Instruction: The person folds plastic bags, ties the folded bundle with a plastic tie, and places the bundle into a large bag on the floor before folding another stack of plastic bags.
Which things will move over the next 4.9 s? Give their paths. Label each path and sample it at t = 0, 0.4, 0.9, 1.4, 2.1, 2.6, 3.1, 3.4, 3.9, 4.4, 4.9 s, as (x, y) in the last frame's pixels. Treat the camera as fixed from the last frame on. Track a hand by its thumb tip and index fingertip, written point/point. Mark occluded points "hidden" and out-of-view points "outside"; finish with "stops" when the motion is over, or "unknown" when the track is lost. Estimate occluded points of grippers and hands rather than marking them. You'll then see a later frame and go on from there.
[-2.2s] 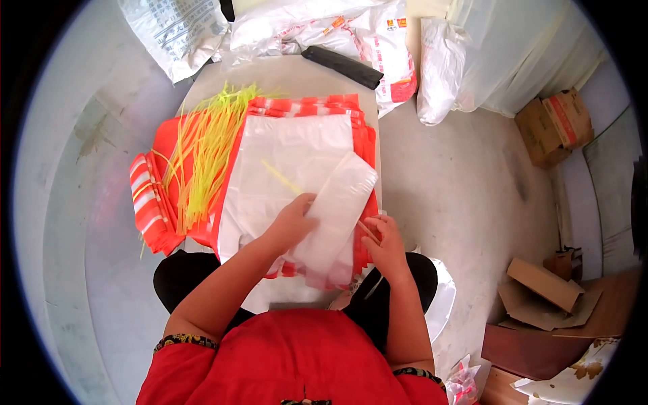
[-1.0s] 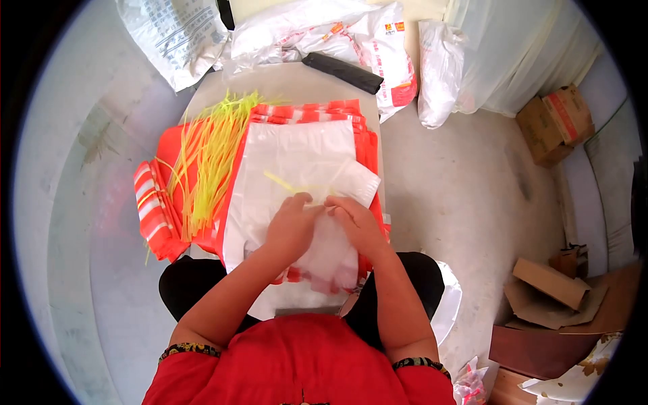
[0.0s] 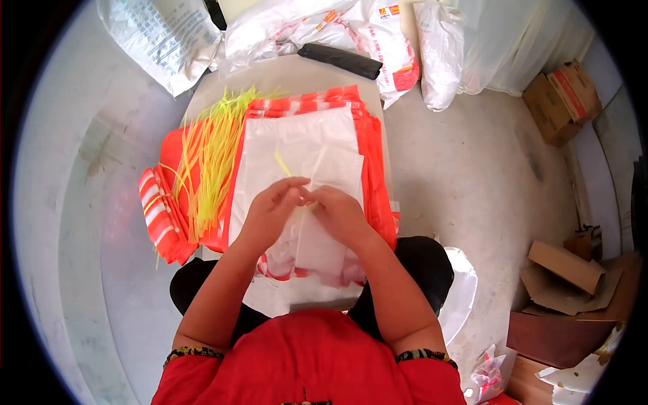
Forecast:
yellow plastic tie: (305, 196) (310, 194) (309, 198) (311, 201) (320, 207) (313, 209) (306, 204) (318, 210) (325, 207) (315, 200) (312, 207)
left hand: (301, 204)/(307, 184) (308, 200)/(305, 198) (304, 205)/(302, 203) (302, 202)/(300, 202) (300, 207)/(284, 214) (300, 208)/(284, 213) (292, 208)/(287, 208) (314, 215)/(316, 215) (312, 205)/(312, 198) (309, 203)/(308, 204) (306, 210)/(306, 209)
right hand: (311, 206)/(309, 199) (315, 201)/(316, 195) (322, 203)/(318, 197) (320, 205)/(321, 202) (340, 210)/(348, 213) (311, 208)/(319, 212) (313, 212)/(321, 211) (314, 212)/(320, 208) (318, 204)/(319, 201) stops

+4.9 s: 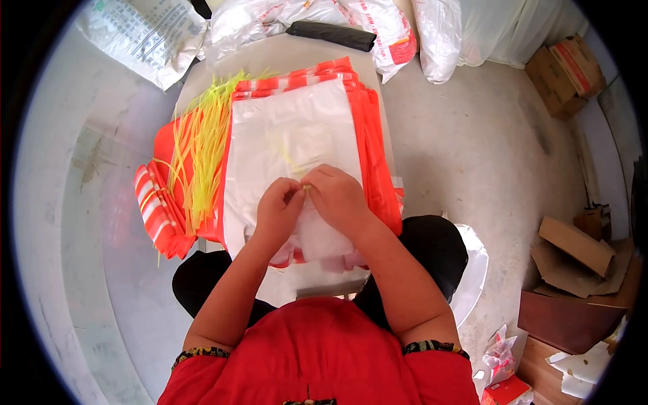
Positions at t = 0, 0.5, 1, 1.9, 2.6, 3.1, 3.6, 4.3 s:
folded bundle of white plastic bags: (319, 192) (318, 193) (318, 194) (321, 195) (301, 223) (315, 230) (327, 231) (330, 233)
yellow plastic tie: (306, 187) (309, 189) (310, 194) (313, 193) (297, 216) (312, 222) (322, 224) (322, 224)
left hand: (300, 192)/(299, 190) (302, 186)/(302, 189) (301, 188)/(301, 190) (290, 186)/(287, 182) (288, 223)/(297, 212) (298, 231)/(311, 224) (302, 230)/(315, 224) (320, 243)/(328, 233)
right hand: (311, 186)/(306, 181) (314, 192)/(308, 188) (317, 194)/(312, 192) (338, 201)/(334, 185) (321, 207)/(316, 179) (334, 238)/(325, 210) (348, 242)/(336, 215) (348, 249)/(338, 218)

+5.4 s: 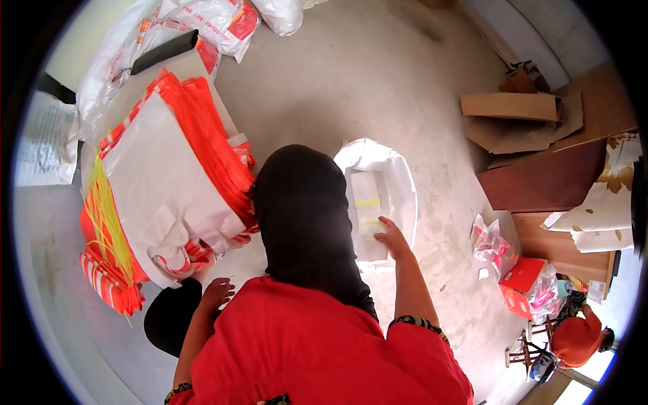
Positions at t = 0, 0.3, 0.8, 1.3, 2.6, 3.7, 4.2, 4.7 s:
folded bundle of white plastic bags: (367, 213) (365, 205) (356, 203) (348, 210) (343, 217) (343, 218) (343, 218) (345, 211)
yellow plastic tie: (367, 202) (365, 199) (356, 195) (347, 206) (342, 215) (342, 216) (343, 215) (345, 211)
left hand: (229, 283)/(229, 280) (239, 286)/(236, 280) (235, 291)/(233, 284) (241, 292)/(235, 285) stops
right hand: (376, 235)/(380, 215) (369, 220)/(377, 202) (363, 215)/(368, 200) (353, 225)/(356, 217) (366, 237)/(370, 234) (347, 244)/(347, 238) (345, 241)/(345, 241) (326, 216)/(322, 219)

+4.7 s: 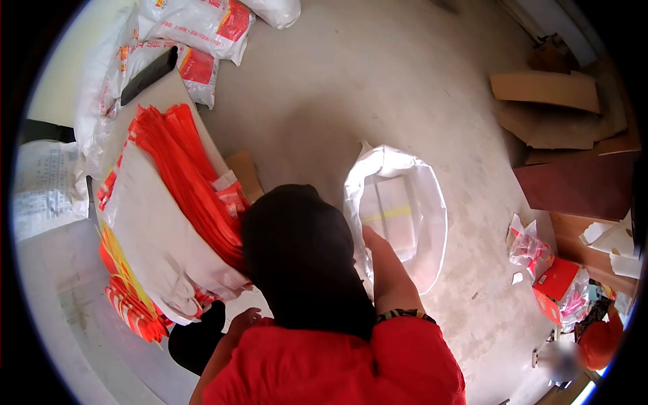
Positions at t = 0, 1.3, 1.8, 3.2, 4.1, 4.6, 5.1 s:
left hand: (261, 319)/(259, 311) (263, 315)/(260, 308) (265, 315)/(262, 311) (270, 312)/(267, 312) (270, 308)/(268, 310) (224, 320)/(233, 326) (163, 308)/(156, 294)
right hand: (351, 225)/(347, 227) (352, 221)/(346, 224) (354, 224)/(349, 227) (210, 357)/(196, 344) (265, 310)/(256, 294) (249, 328)/(246, 318) (171, 287)/(157, 267)

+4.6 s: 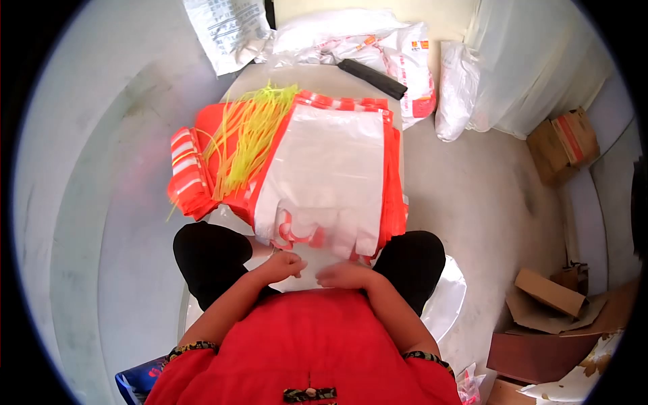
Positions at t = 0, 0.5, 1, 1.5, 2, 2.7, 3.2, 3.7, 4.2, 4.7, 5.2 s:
left hand: (305, 263)/(300, 273) (284, 207)/(284, 194) (281, 207)/(284, 200) (263, 214)/(283, 215) (280, 229)/(288, 231) (273, 213)/(276, 199) (290, 189)/(294, 177) (310, 196)/(320, 184) (314, 208)/(327, 195) (318, 202)/(328, 194) (315, 200)/(326, 193)
right hand: (322, 284)/(316, 277) (332, 208)/(337, 188) (318, 205)/(315, 182) (339, 226)/(338, 208) (316, 235)/(310, 214) (304, 216)/(299, 201) (335, 195)/(335, 181) (332, 227)/(328, 213) (332, 213)/(330, 205) (380, 208)/(381, 195) (381, 187)/(386, 176)

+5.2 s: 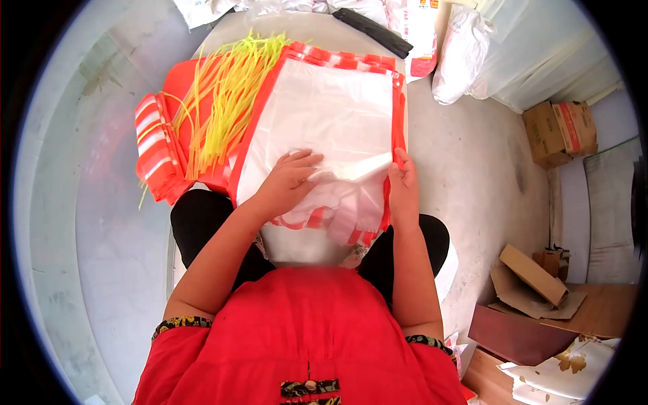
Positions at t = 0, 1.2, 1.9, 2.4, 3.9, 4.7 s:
stack of white plastic bags: (322, 137) (318, 134) (318, 131) (320, 129) (315, 148) (318, 146)
left hand: (311, 182)/(324, 173) (309, 200)/(320, 193) (310, 195)/(320, 183) (313, 179)/(314, 174) (285, 190)/(287, 174) (286, 174)/(287, 153)
right hand: (390, 168)/(395, 153) (338, 161)/(333, 146) (332, 169)/(324, 149) (336, 206)/(328, 193) (340, 189)/(345, 187) (337, 178)/(334, 161)

